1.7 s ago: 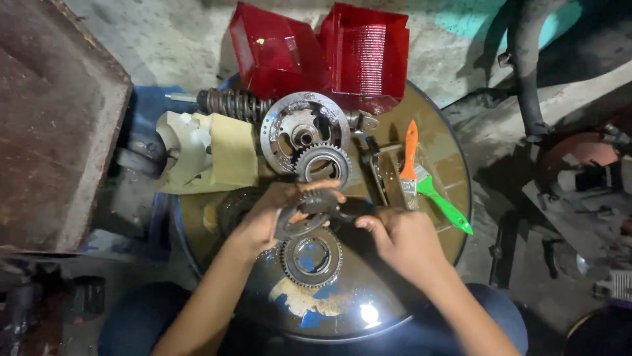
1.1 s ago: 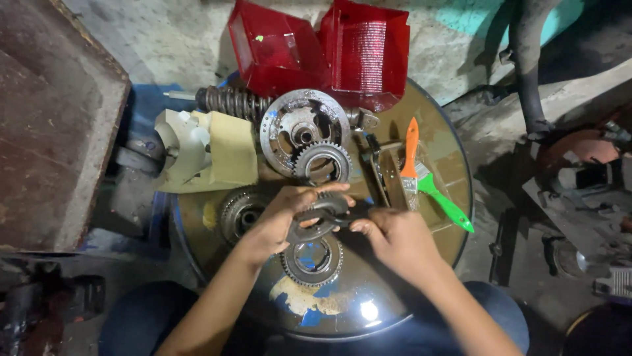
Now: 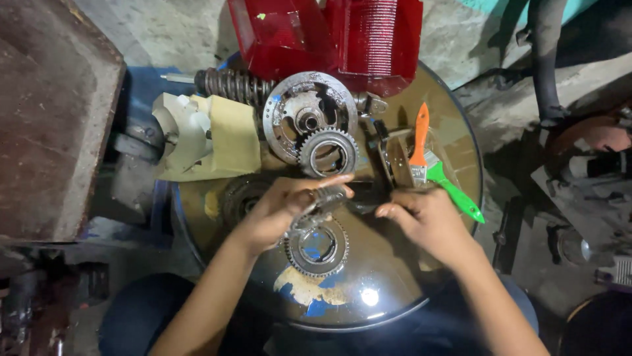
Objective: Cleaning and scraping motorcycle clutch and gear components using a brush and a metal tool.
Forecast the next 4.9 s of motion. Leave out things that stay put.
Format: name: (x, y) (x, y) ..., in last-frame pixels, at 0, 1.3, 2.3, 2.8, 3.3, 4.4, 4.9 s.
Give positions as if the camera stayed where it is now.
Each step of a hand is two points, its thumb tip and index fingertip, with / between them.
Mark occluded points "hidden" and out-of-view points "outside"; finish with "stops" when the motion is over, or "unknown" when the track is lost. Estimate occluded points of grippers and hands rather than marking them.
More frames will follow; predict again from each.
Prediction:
greasy ring gear: (318, 210) (294, 187) (313, 193) (368, 175) (336, 205) (316, 200) (311, 204)
black-handled small brush: (366, 209) (343, 197) (331, 218) (417, 169) (386, 171) (360, 190) (360, 200)
left hand: (328, 192)/(359, 186) (259, 148)/(305, 141) (274, 168)/(316, 159) (322, 174)/(358, 199) (292, 157)/(345, 163) (296, 166)/(339, 163) (307, 177)/(342, 183)
right hand: (375, 207)/(399, 221) (365, 216)/(376, 217) (341, 232)/(342, 207) (404, 170)/(405, 174) (368, 188)/(372, 201) (379, 200)/(402, 213) (369, 210)/(383, 215)

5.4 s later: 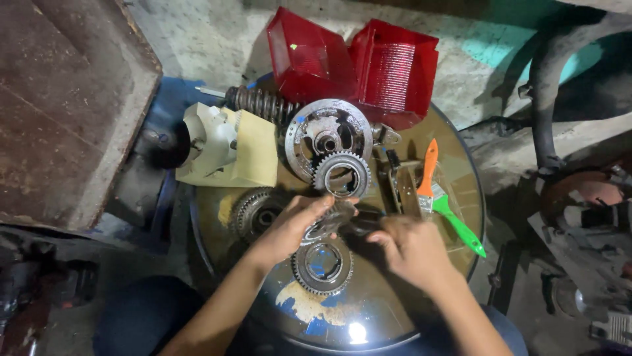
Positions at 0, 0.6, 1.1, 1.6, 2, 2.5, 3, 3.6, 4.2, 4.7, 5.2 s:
greasy ring gear: (329, 223) (332, 225) (327, 222) (333, 226) (334, 228) (331, 224) (333, 227) (330, 225) (315, 211) (303, 203) (303, 204)
black-handled small brush: (363, 226) (367, 226) (367, 223) (364, 233) (360, 238) (372, 224) (360, 238) (372, 225) (361, 218) (353, 223) (341, 239)
left hand: (330, 195)/(357, 213) (334, 200)/(361, 206) (330, 197)/(355, 202) (339, 206)/(360, 211) (339, 203)/(361, 213) (335, 202)/(361, 203) (344, 208)/(367, 207) (330, 206)/(359, 206) (295, 195)/(335, 173) (272, 181)/(315, 161) (272, 180)/(315, 164)
right hand: (370, 236)/(380, 233) (377, 232)/(388, 229) (378, 230)/(390, 227) (370, 239)/(381, 235) (369, 242)/(383, 236) (385, 232)/(400, 229) (368, 243)/(385, 239) (385, 231)/(401, 241) (377, 229)/(394, 257) (371, 232)/(393, 259) (357, 247)/(381, 276)

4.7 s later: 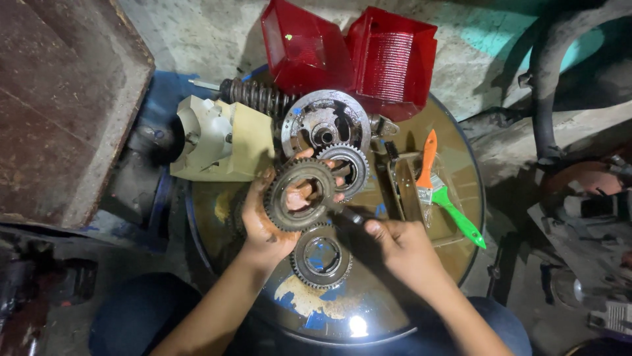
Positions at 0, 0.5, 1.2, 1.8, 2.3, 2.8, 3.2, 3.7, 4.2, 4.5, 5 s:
greasy ring gear: (300, 195) (300, 196) (298, 195) (299, 195) (300, 196) (298, 193) (289, 189) (288, 189) (289, 191) (289, 191) (292, 194)
black-handled small brush: (351, 216) (339, 232) (329, 240) (331, 234) (344, 220) (332, 234) (339, 225) (336, 229) (330, 233) (337, 228) (333, 233)
left hand: (268, 173)/(311, 153) (268, 172)/(311, 155) (265, 169)/(308, 155) (268, 171)/(309, 153) (267, 171)/(309, 153) (266, 169)/(309, 152) (253, 165)/(297, 145) (254, 167)/(295, 147) (255, 169)/(297, 148) (255, 166)/(300, 148) (259, 165)/(304, 154)
right hand: (369, 224)/(392, 251) (355, 240)/(380, 268) (345, 249)/(369, 273) (348, 245)/(375, 270) (363, 229)/(391, 255) (349, 244)/(377, 273) (359, 236)/(385, 261) (354, 240)/(377, 267) (349, 244)/(375, 272) (355, 238)/(378, 268) (352, 246)/(374, 272)

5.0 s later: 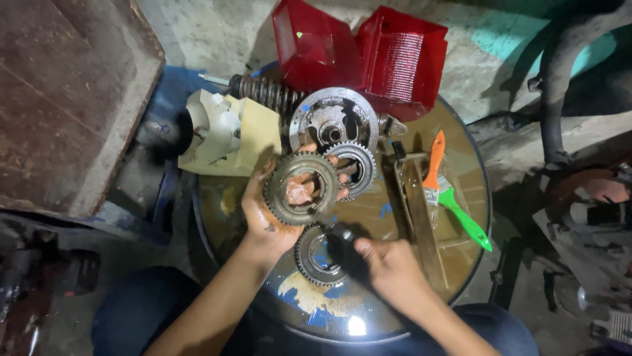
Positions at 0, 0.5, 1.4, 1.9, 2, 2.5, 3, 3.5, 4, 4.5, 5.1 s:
greasy ring gear: (301, 189) (301, 188) (301, 187) (303, 189) (303, 187) (302, 188) (309, 193) (334, 213) (330, 209) (344, 216) (339, 209)
black-handled small brush: (339, 230) (339, 232) (354, 223) (334, 238) (357, 220) (346, 231) (332, 241) (354, 246) (362, 236) (357, 248) (364, 242)
left hand: (269, 158)/(314, 149) (267, 157)/(315, 148) (266, 159)/(312, 146) (272, 160)/(319, 149) (272, 162)/(316, 147) (266, 157)/(316, 148) (279, 168)/(326, 157) (324, 191)/(362, 189) (317, 188)/(356, 181) (334, 195)/(371, 191) (329, 190)/(364, 183)
right hand: (358, 243)/(379, 271) (357, 247)/(377, 275) (370, 235)/(391, 264) (352, 250)/(368, 277) (374, 231)/(397, 257) (362, 242)/(380, 270) (346, 254)/(363, 279) (366, 250)/(374, 253) (381, 242)/(385, 243) (371, 253)/(378, 254) (378, 248)/(390, 245)

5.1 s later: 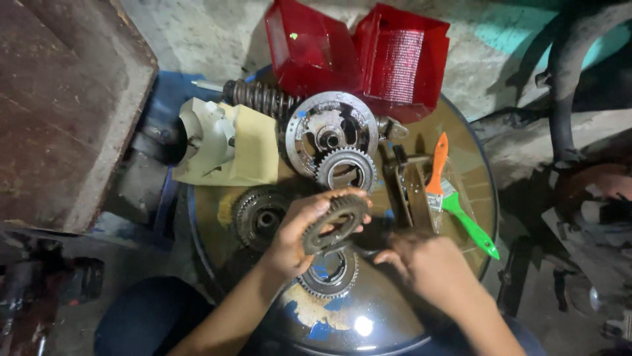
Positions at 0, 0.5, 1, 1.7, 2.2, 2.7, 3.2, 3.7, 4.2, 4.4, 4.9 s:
greasy ring gear: (335, 224) (331, 222) (325, 215) (323, 219) (325, 220) (317, 214) (320, 214) (335, 224) (330, 227) (320, 221) (325, 226)
black-handled small brush: (364, 252) (363, 253) (335, 257) (334, 257) (334, 256) (329, 260) (329, 262) (346, 249) (367, 223) stops
left hand: (324, 206)/(361, 196) (317, 196)/(356, 190) (296, 192)/(345, 179) (290, 202)/(338, 180) (298, 207)/(338, 182) (317, 214)/(329, 184) (301, 207)/(334, 176) (320, 224)/(351, 193) (302, 201)/(356, 187) (290, 192)/(347, 180) (305, 203)/(353, 190)
right hand: (379, 259)/(392, 255) (380, 258)/(382, 259) (353, 269)/(382, 290) (350, 268)/(362, 300) (349, 265)/(358, 298) (344, 270)/(353, 303) (343, 274)/(349, 308) (364, 258)/(362, 291) (383, 237)/(399, 265) (386, 235)/(410, 258) (389, 242)/(389, 253)

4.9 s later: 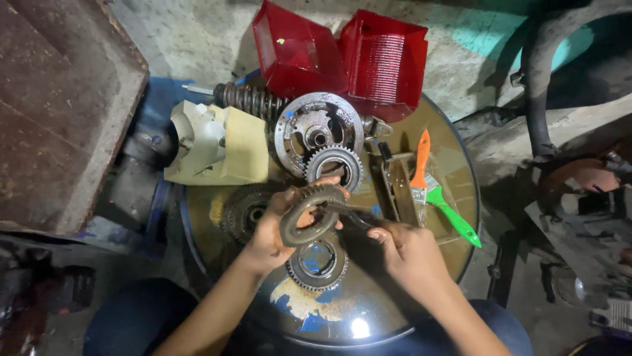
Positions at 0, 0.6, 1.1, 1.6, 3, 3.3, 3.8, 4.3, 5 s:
greasy ring gear: (312, 215) (323, 224) (318, 223) (312, 216) (308, 214) (310, 217) (321, 224) (324, 221) (324, 218)
left hand: (292, 192)/(339, 182) (309, 199)/(348, 190) (304, 194)/(346, 187) (293, 188)/(341, 184) (306, 174)/(341, 185) (304, 188)/(343, 192) (318, 199)/(348, 199) (317, 193)/(349, 196) (308, 194)/(344, 180)
right hand: (375, 233)/(376, 243) (366, 239)/(374, 251) (366, 239)/(381, 255) (374, 236)/(388, 248) (372, 227)/(382, 242) (371, 233)/(385, 248) stops

